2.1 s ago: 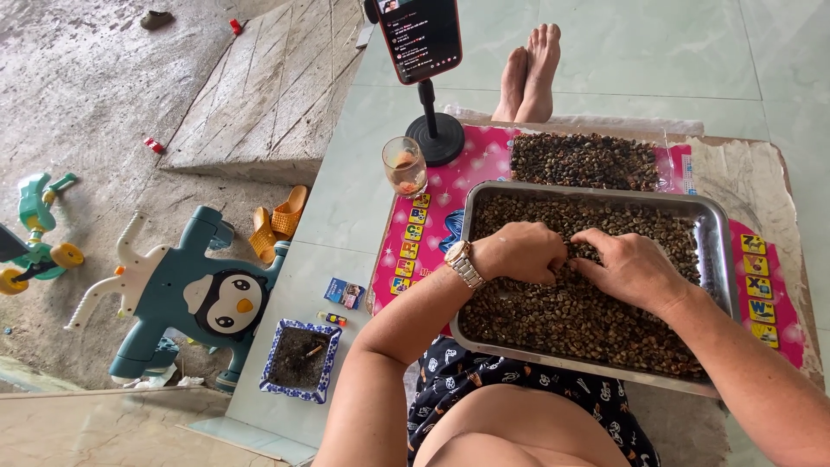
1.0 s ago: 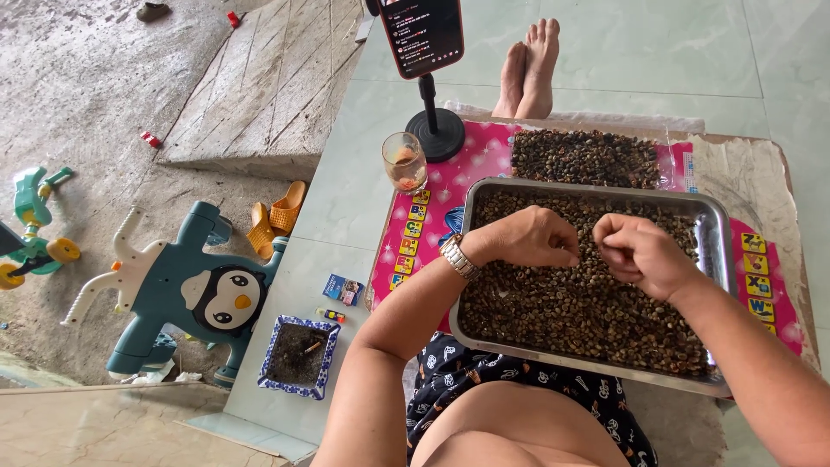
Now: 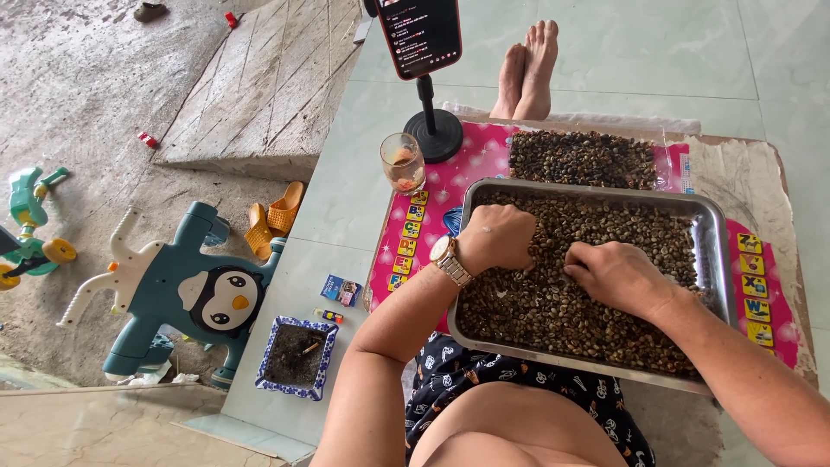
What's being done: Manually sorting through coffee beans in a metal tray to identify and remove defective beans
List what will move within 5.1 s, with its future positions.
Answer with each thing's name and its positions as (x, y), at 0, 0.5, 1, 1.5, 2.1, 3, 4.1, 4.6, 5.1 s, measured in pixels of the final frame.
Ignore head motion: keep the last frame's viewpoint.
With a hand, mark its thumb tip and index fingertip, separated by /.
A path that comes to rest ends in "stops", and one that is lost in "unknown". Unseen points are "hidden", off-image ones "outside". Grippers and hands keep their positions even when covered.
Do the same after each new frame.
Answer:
left hand: (527, 262)/(511, 247) (548, 253)/(533, 258) (529, 223)/(534, 222) (533, 214)/(538, 215) (549, 204)/(546, 210) (536, 208)/(538, 206) (536, 220)/(536, 217) (538, 204)/(542, 204) (534, 189)/(522, 199)
right hand: (572, 271)/(576, 266) (568, 264)/(572, 253) (582, 231)/(585, 234) (588, 234)/(590, 239) (598, 227)/(594, 220) (570, 227)/(573, 225) (558, 232)/(558, 228) (562, 226)/(559, 217) (542, 239)/(556, 245)

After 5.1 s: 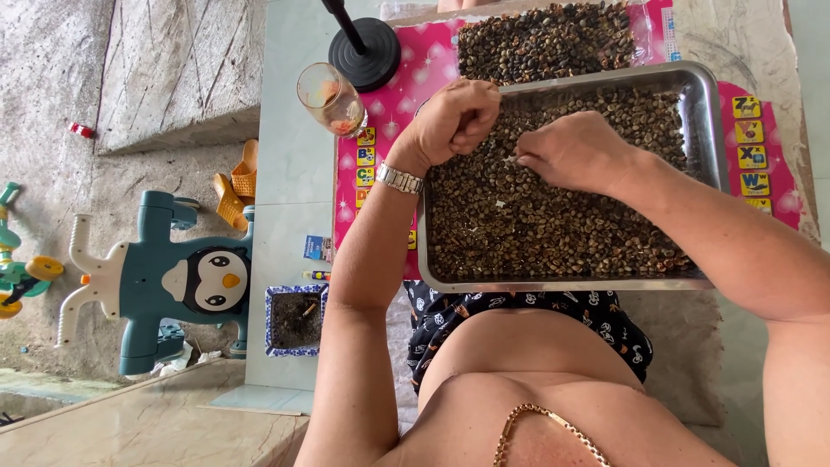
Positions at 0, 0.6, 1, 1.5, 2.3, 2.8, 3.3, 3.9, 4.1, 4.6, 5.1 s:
left hand: (495, 100)/(482, 117) (518, 168)/(519, 167) (536, 193)/(547, 184) (524, 171)/(527, 172) (539, 166)/(533, 165) (534, 173)/(538, 166) (527, 181)/(532, 175) (528, 179)/(533, 173) (528, 177)/(533, 173) (532, 166)/(535, 161) (533, 182)/(534, 172)
right hand: (522, 154)/(539, 157) (573, 102)/(572, 114) (578, 85)/(607, 107) (555, 143)/(553, 154) (558, 229)/(555, 215) (567, 205)/(569, 196) (571, 188)/(567, 190) (570, 194)/(560, 179) (570, 194)/(560, 179) (570, 188)/(571, 189) (567, 192)/(565, 176)

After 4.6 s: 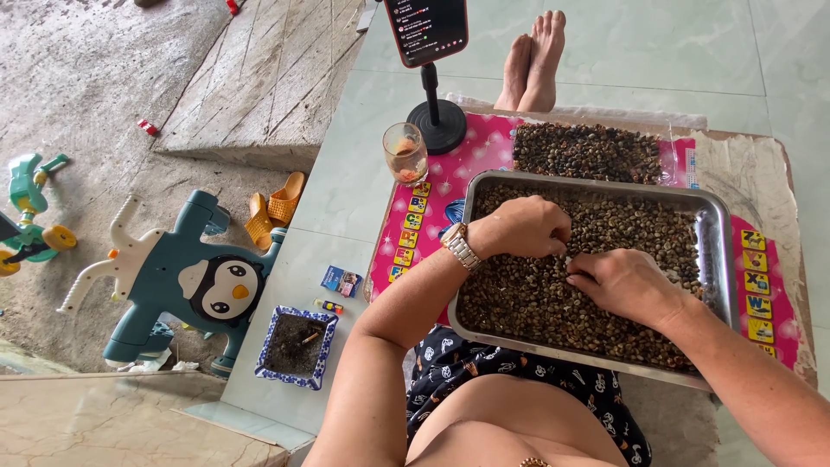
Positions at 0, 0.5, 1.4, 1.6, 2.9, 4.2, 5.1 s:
left hand: (554, 247)/(557, 244) (551, 261)/(553, 254) (560, 269)/(546, 260) (559, 268)/(545, 260) (549, 271)/(544, 268) (543, 259)/(545, 256) (593, 77)/(581, 117)
right hand: (580, 276)/(581, 278) (577, 279)/(577, 265) (579, 276)/(578, 266) (579, 276)/(578, 266) (570, 288)/(570, 278) (589, 261)/(584, 256) (630, 128)/(625, 148)

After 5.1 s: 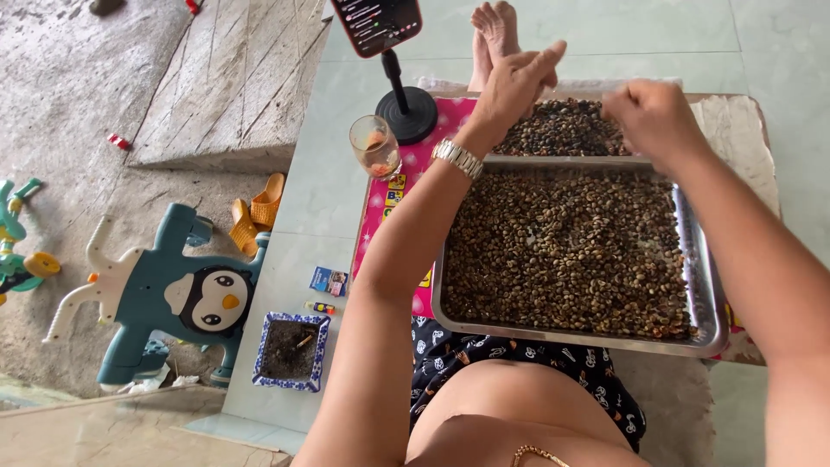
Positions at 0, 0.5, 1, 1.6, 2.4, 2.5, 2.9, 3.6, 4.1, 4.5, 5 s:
left hand: (558, 55)/(552, 97) (479, 211)/(483, 207) (501, 245)/(509, 221) (505, 259)/(505, 247) (527, 266)/(528, 251) (502, 262)/(506, 241) (497, 266)/(505, 233) (524, 217)/(524, 212) (534, 193)/(533, 196) (528, 196)/(530, 200) (522, 225)/(521, 223)
right hand: (603, 103)/(601, 123) (641, 206)/(641, 186) (584, 209)/(568, 211) (569, 214)/(554, 191) (589, 238)/(580, 231) (623, 241)/(618, 229) (577, 245)/(566, 220) (555, 205)/(551, 199) (550, 215)/(551, 213) (564, 190)/(555, 185) (548, 227)/(549, 226)

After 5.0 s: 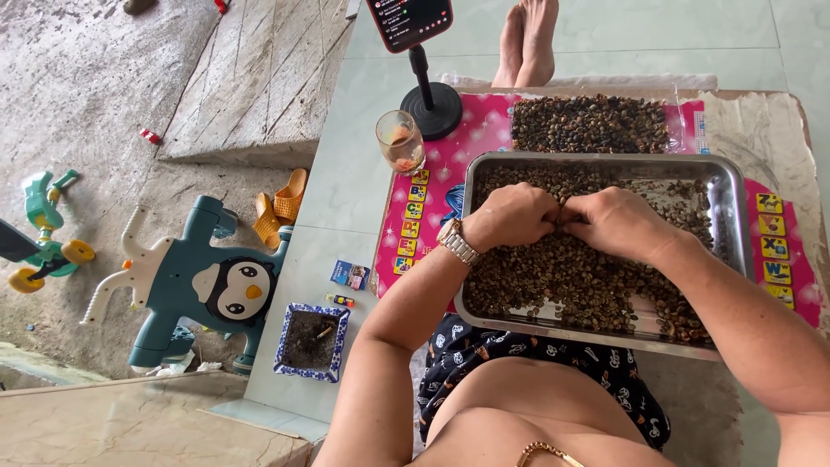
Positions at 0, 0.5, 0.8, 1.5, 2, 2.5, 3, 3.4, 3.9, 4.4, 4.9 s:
left hand: (543, 225)/(543, 223) (562, 221)/(549, 227) (556, 179)/(541, 199) (543, 220)/(540, 227) (558, 207)/(549, 216) (550, 188)/(548, 203) (544, 171)/(540, 197) (528, 202)/(527, 198) (530, 184)/(532, 187) (534, 203)/(539, 200) (543, 203)/(541, 203)
right hand: (572, 227)/(573, 226) (589, 190)/(598, 201) (573, 230)/(595, 233) (585, 196)/(573, 202) (571, 224)/(572, 224) (562, 207)/(561, 194) (552, 200)/(564, 204) (564, 211)/(565, 207) (615, 175)/(607, 176) (577, 179)/(571, 177) (581, 191)/(575, 183)

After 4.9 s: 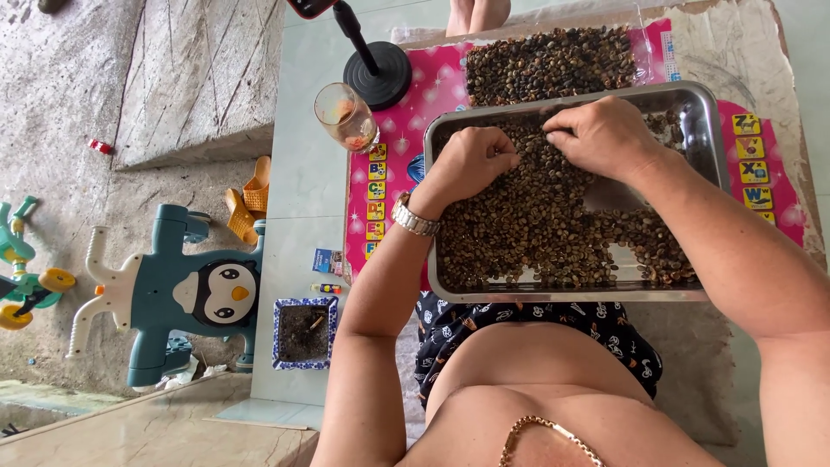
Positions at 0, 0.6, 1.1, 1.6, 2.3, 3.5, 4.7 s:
left hand: (512, 157)/(511, 157) (488, 148)/(494, 144) (494, 148)/(495, 150) (492, 127)/(491, 139) (498, 147)/(505, 141) (482, 148)/(488, 146) (509, 176)/(514, 169)
right hand: (554, 134)/(547, 126) (567, 113)/(573, 123) (558, 142)/(559, 145) (556, 150)/(550, 141) (567, 112)/(570, 121) (582, 95)/(597, 116) (584, 117)/(578, 121)

